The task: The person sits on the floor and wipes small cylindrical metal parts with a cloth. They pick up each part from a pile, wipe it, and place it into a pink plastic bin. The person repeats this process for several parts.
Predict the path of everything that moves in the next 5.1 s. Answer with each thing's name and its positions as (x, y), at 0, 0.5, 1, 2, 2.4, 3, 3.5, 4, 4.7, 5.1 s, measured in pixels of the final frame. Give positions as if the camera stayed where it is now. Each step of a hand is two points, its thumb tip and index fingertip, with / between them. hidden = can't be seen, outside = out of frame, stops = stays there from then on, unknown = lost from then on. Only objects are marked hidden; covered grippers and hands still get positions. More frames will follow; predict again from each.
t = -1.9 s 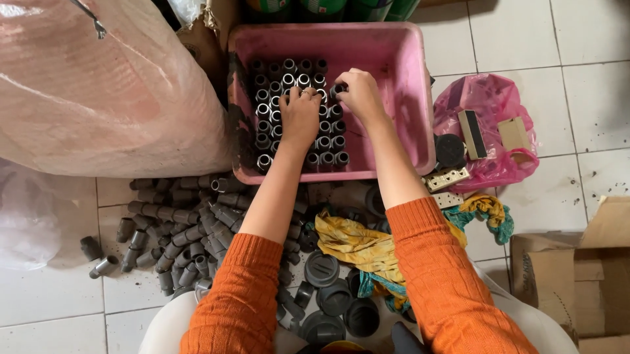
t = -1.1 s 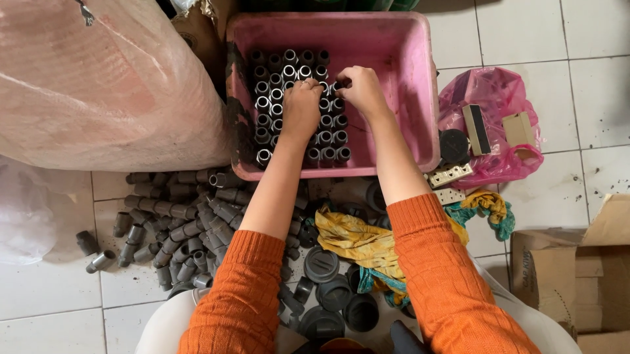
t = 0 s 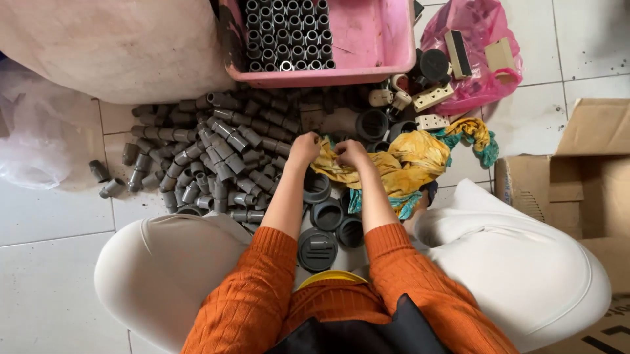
grey cylindrical pipe fitting: hidden hidden hidden hidden hidden hidden (339, 134) (326, 128) stops
left hand: (319, 145)/(318, 139) (327, 161)/(322, 151) (331, 132)/(323, 130) (326, 139)/(319, 129) (324, 118)/(317, 99) (319, 133)/(318, 124) (348, 123)/(346, 120) (320, 117)/(310, 118) (330, 126)/(314, 122) (338, 138)/(325, 123)
right hand: (336, 162)/(333, 157) (340, 161)/(339, 154) (352, 132)/(359, 124) (339, 133)/(337, 129) (336, 136)/(340, 133) (334, 136)/(334, 130) (339, 131)/(334, 129) (340, 120)/(330, 125) (322, 141)/(331, 125) (333, 120)/(330, 121)

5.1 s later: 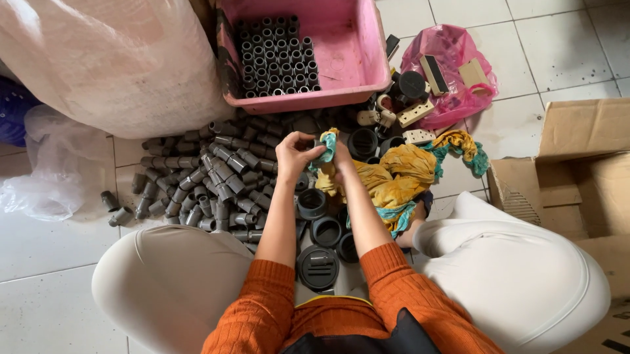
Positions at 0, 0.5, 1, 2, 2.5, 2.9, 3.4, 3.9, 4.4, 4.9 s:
grey cylindrical pipe fitting: (315, 146) (313, 146) (315, 147) (323, 145) (310, 146) (311, 143) (308, 144) (330, 144) (328, 143) (316, 142)
left hand: (327, 150)/(314, 137) (322, 149)/(312, 141) (323, 149)/(314, 143) (332, 148)/(323, 139) (294, 140)/(302, 139) (300, 134)/(307, 135) (294, 140)/(306, 139) (329, 149)/(327, 137) (330, 146)/(330, 139) (301, 138)/(314, 144)
right hand: (322, 136)/(321, 139) (330, 141)/(332, 136) (325, 142)/(320, 139) (330, 137)/(332, 132) (319, 144)/(324, 138) (315, 141)/(318, 137) (310, 143)/(309, 145) (334, 130)/(338, 149) (329, 131)/(335, 138) (321, 137)/(324, 137)

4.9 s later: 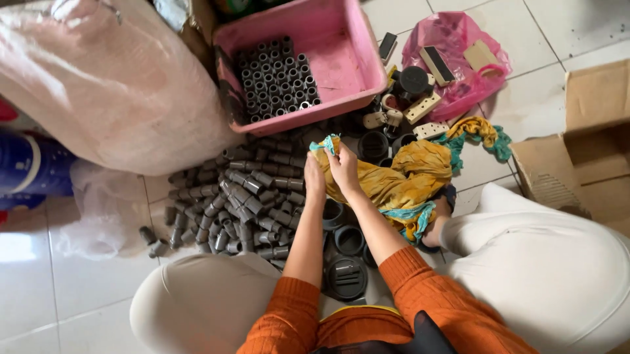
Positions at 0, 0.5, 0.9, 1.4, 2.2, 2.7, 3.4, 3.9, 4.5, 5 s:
grey cylindrical pipe fitting: (322, 153) (325, 152) (324, 145) (320, 142) (318, 150) (329, 151) (308, 148) (309, 149) (311, 151) (312, 139)
left hand: (308, 151)/(322, 155) (322, 150)/(326, 158) (313, 148)/(313, 143) (324, 148)/(320, 144) (303, 147)/(319, 149) (341, 152)/(336, 147) (311, 147)/(319, 145) (292, 145)/(310, 139) (295, 144)/(301, 142) (298, 142)/(303, 139)
right hand: (326, 147)/(329, 148) (322, 148)/(331, 149) (329, 144)/(336, 147) (325, 144)/(322, 140) (314, 145)/(321, 149) (337, 138)/(333, 136) (304, 154)/(308, 142) (309, 155)/(311, 159) (322, 161)/(324, 151) (331, 152)/(333, 127)

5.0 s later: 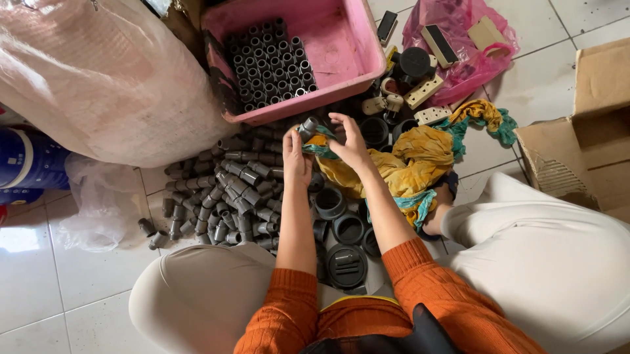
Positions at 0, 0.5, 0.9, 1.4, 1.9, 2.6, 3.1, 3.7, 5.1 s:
yellow and teal cloth: (396, 169) (395, 168) (396, 167) (397, 167) (398, 168) (399, 170) (396, 168) (397, 169) (379, 170)
grey cylindrical pipe fitting: (308, 128) (329, 121) (329, 133) (310, 141) (297, 145) (305, 141) (299, 141) (311, 145) (315, 173)
left hand: (294, 131)/(299, 128) (309, 141)/(312, 142) (320, 140)/(320, 129) (308, 138)/(302, 131) (299, 139)/(289, 136) (305, 141)/(300, 130) (294, 139)/(288, 131) (320, 150)/(311, 137) (336, 203)/(326, 187)
right hand: (328, 141)/(330, 115) (337, 120)/(339, 108) (329, 136)/(331, 119) (348, 171)/(350, 171) (319, 170)/(315, 159) (312, 158)/(311, 153) (321, 147)/(321, 137) (339, 154)/(335, 131) (314, 175)/(308, 163)

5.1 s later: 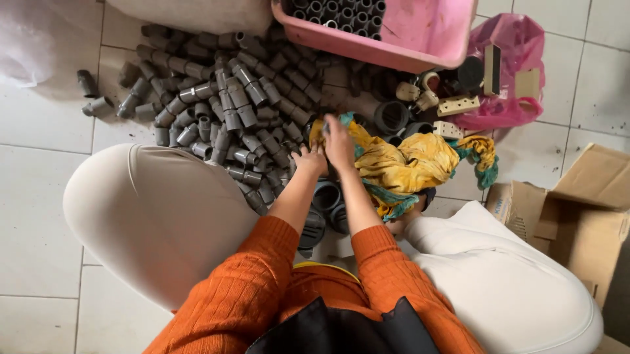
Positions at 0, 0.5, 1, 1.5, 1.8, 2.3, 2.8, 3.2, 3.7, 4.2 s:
grey cylindrical pipe fitting: (327, 129) (328, 132) (340, 127) (355, 101) (364, 99) (399, 61) outside outside outside outside
left hand: (325, 168)/(321, 147) (322, 167)/(321, 148) (329, 146)/(318, 127) (355, 113)/(350, 96) (354, 124)/(350, 104) (356, 69)/(357, 37) (371, 62)/(361, 34) (368, 42)/(357, 33) stops
right hand: (324, 131)/(326, 115) (328, 132)/(334, 114) (327, 128)/(338, 120) (351, 109)/(360, 90) (361, 103)/(370, 87) (403, 69)/(416, 50) outside outside outside outside

